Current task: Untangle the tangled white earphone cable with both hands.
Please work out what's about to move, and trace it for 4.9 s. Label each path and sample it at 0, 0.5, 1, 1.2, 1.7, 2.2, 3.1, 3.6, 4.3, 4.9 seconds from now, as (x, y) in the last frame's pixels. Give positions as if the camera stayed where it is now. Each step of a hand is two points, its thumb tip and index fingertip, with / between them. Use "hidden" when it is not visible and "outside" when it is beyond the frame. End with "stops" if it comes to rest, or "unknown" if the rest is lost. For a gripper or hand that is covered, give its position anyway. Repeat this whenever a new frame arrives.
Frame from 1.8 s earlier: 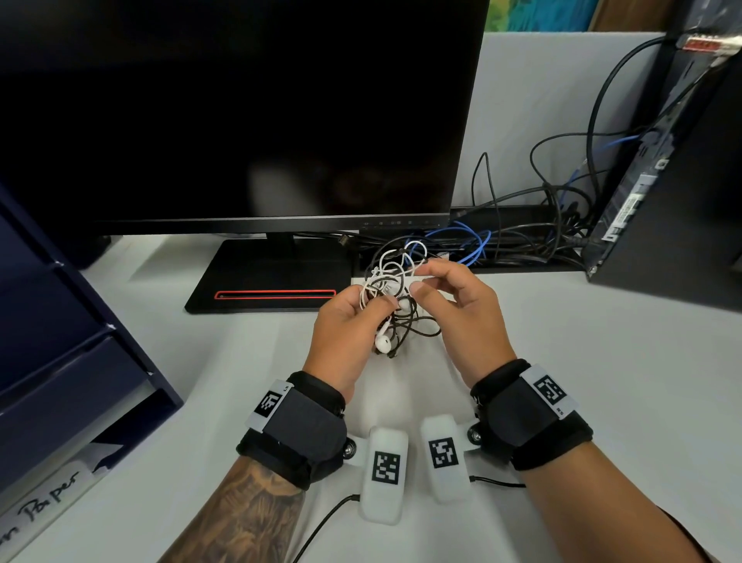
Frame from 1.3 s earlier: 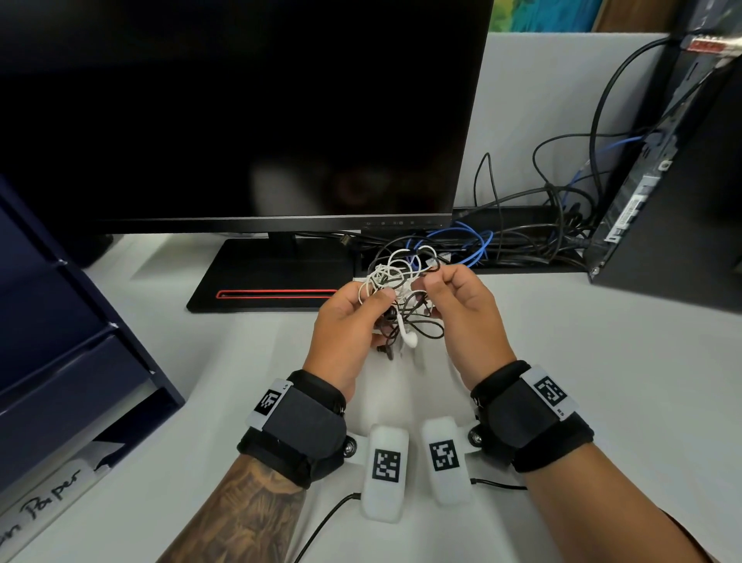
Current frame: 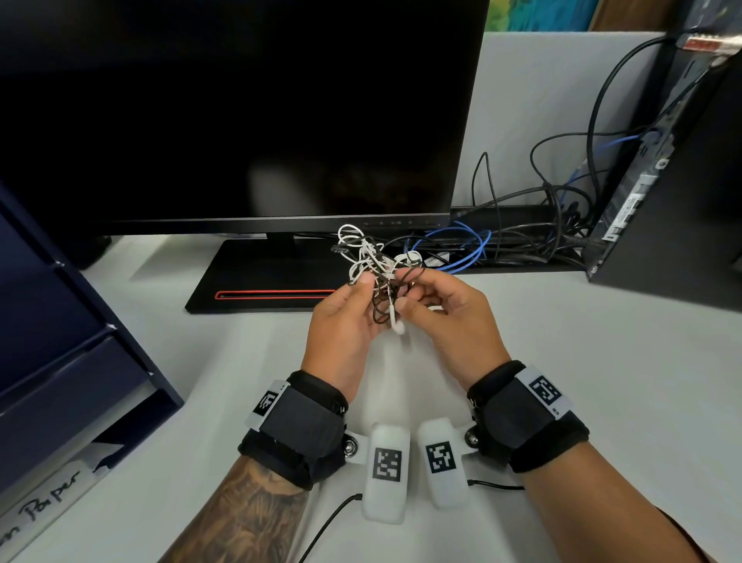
tangled white and black earphones: (378, 273) (344, 277) (359, 287) (376, 295) (384, 295) (398, 309) (366, 326) (360, 328) (379, 324) (379, 342)
left hand: (367, 279)/(394, 277) (323, 272)/(348, 272) (343, 277)/(370, 273) (356, 283)/(389, 278) (354, 285)/(358, 278) (377, 304)/(378, 281) (337, 299)/(342, 285) (328, 299)/(335, 290) (350, 293)/(358, 288) (390, 316)/(388, 301)
right hand: (399, 302)/(396, 278) (439, 279)/(440, 282) (437, 269)/(433, 270) (404, 288)/(405, 280) (430, 276)/(434, 276) (427, 297)/(421, 277) (465, 271)/(460, 265) (481, 276)/(478, 267) (402, 311)/(404, 305) (422, 301)/(416, 293)

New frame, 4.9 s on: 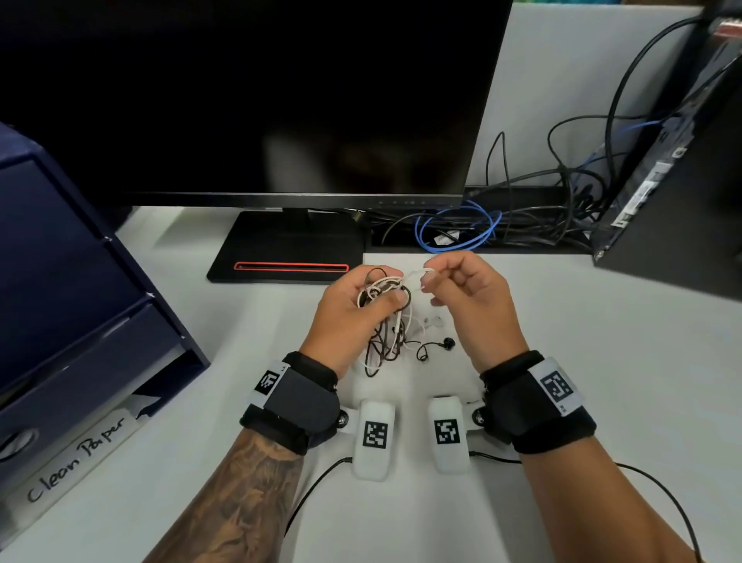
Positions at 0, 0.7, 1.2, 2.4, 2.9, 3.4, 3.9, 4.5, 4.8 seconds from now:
tangled white and black earphones: (388, 316) (390, 319) (393, 320) (408, 308) (440, 281) (445, 277) (440, 278) (438, 281) (435, 284)
left hand: (399, 292)/(398, 278) (398, 296)/(399, 278) (394, 293)/(396, 273) (389, 279)/(394, 269) (393, 285)/(410, 285) (405, 307)/(405, 296) (395, 294)/(403, 286) stops
right hand: (430, 279)/(425, 272) (462, 259)/(462, 254) (440, 268)/(444, 273) (410, 289)/(407, 283) (446, 266)/(451, 255) (454, 259)/(459, 246) (445, 263)/(447, 248) (444, 266)/(447, 253) (441, 267)/(445, 256)

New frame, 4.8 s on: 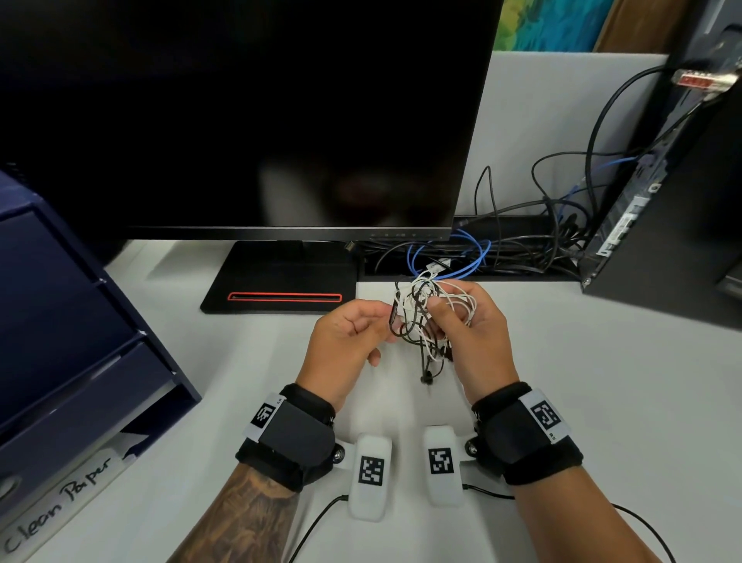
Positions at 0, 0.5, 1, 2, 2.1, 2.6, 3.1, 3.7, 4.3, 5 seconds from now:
tangled white and black earphones: (427, 316) (428, 316) (426, 317) (363, 305) (365, 306) (380, 315) (363, 304) (375, 311) (362, 306) (365, 309)
left hand: (383, 324)/(391, 315) (370, 292)/(399, 311) (394, 335)/(402, 314) (368, 305)/(378, 309) (370, 304)/(380, 310) (382, 316)/(391, 321) (355, 299)/(363, 314) (375, 309)/(381, 319) (358, 300)/(367, 315) (363, 302)/(374, 321)
right hand: (433, 300)/(436, 289) (430, 302)/(441, 292) (434, 300)/(446, 292) (402, 325)/(400, 311) (390, 339)/(388, 325) (467, 284)/(467, 285) (460, 290)/(456, 274) (428, 302)/(426, 292) (437, 294)/(433, 321) (410, 326)/(399, 317)

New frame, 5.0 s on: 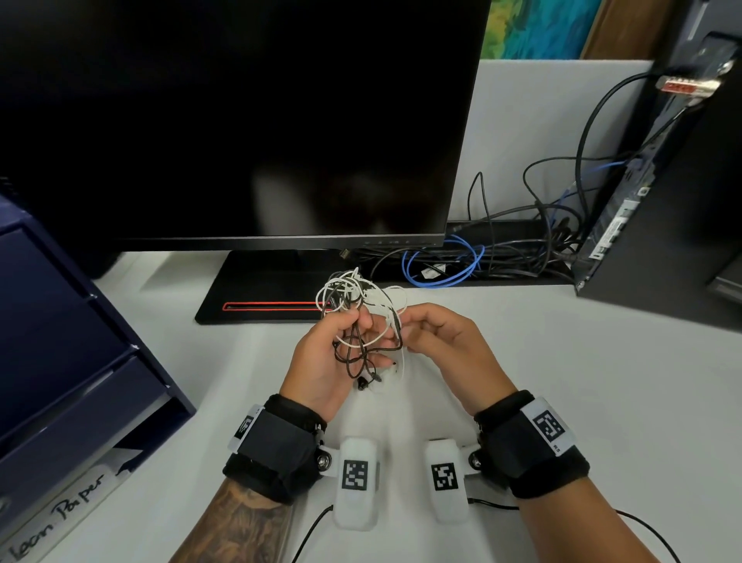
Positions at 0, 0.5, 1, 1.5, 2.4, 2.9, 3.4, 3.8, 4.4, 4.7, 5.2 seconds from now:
tangled white and black earphones: (359, 318) (358, 317) (362, 320) (369, 320) (374, 316) (364, 312) (337, 298) (367, 311) (387, 323) (383, 324) (386, 341)
left hand: (357, 311)/(368, 329) (353, 311)/(372, 328) (359, 314)/(381, 324) (364, 316)/(382, 329) (371, 316)/(386, 324) (348, 307)/(362, 315) (325, 299)/(335, 302) (351, 305)/(369, 315) (371, 313)/(379, 291) (364, 304)/(376, 293) (339, 288)/(374, 301)
right hand: (405, 334)/(393, 325) (427, 306)/(426, 305) (395, 335)/(384, 320) (404, 324)/(400, 323) (406, 325)/(414, 325) (441, 306)/(447, 304) (463, 302)/(461, 294) (429, 311)/(422, 295) (426, 301)/(408, 312) (408, 321)/(405, 315) (405, 317)/(403, 325)

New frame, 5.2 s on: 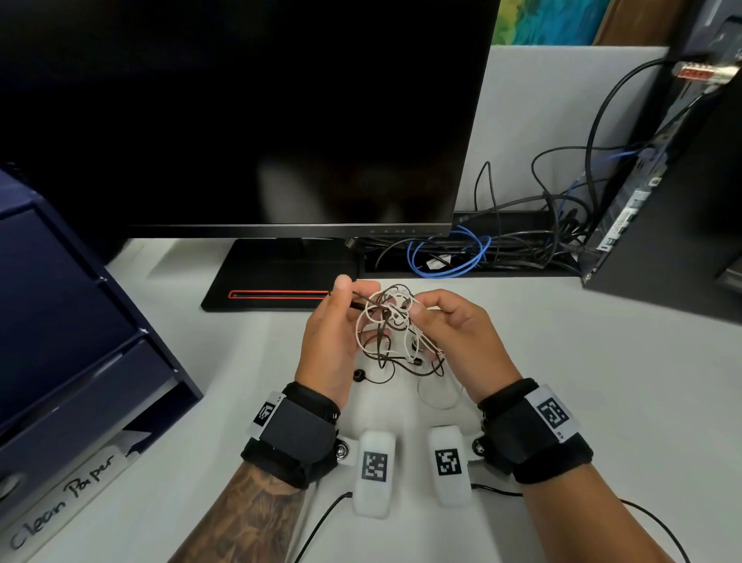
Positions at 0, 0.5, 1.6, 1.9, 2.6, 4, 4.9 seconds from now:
tangled white and black earphones: (392, 329) (409, 334) (402, 335) (396, 333) (401, 336) (418, 322) (422, 327)
left hand: (345, 275)/(380, 290) (388, 300)/(392, 293) (366, 298)/(374, 299) (355, 292)/(363, 293) (365, 300)/(374, 305) (374, 328)/(395, 298) (399, 315)/(402, 315)
right hand: (411, 306)/(409, 314) (419, 304)/(414, 306) (440, 290)/(440, 290) (462, 280)/(464, 281) (445, 290)/(444, 283) (446, 299)/(433, 285) (450, 299)/(434, 288)

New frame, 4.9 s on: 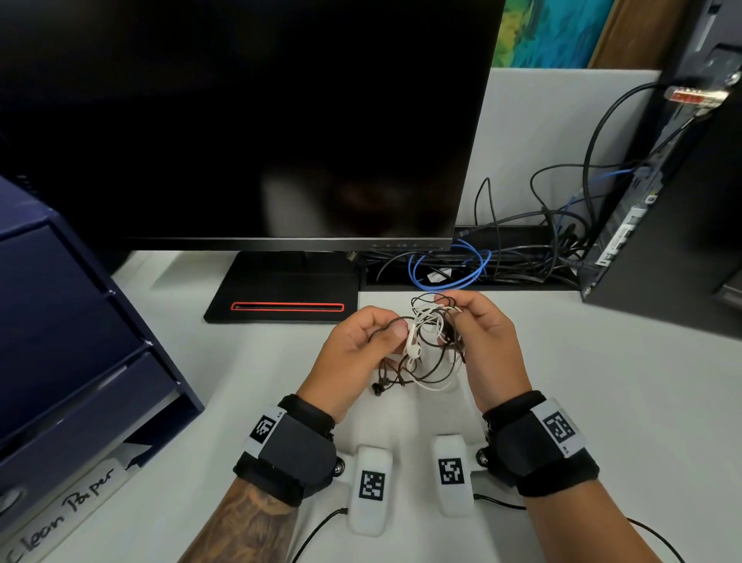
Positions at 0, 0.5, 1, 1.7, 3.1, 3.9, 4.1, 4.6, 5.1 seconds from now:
tangled white and black earphones: (424, 340) (418, 339) (415, 359) (403, 357) (392, 343) (406, 346) (403, 355) (392, 348) (395, 350)
left hand: (401, 328)/(405, 328) (398, 331)/(399, 322) (404, 336)/(403, 333) (379, 316)/(391, 307) (364, 312)/(379, 306) (400, 322)/(399, 308) (406, 337)/(402, 317) (379, 326)/(390, 316) (379, 318)/(387, 321)
right hand: (452, 313)/(436, 302) (458, 309)/(455, 280) (431, 306)/(412, 321) (410, 331)/(409, 322) (422, 325)/(421, 324) (433, 310)/(428, 317) (433, 317)/(411, 318) (411, 330)/(412, 323) (415, 326)/(413, 327)

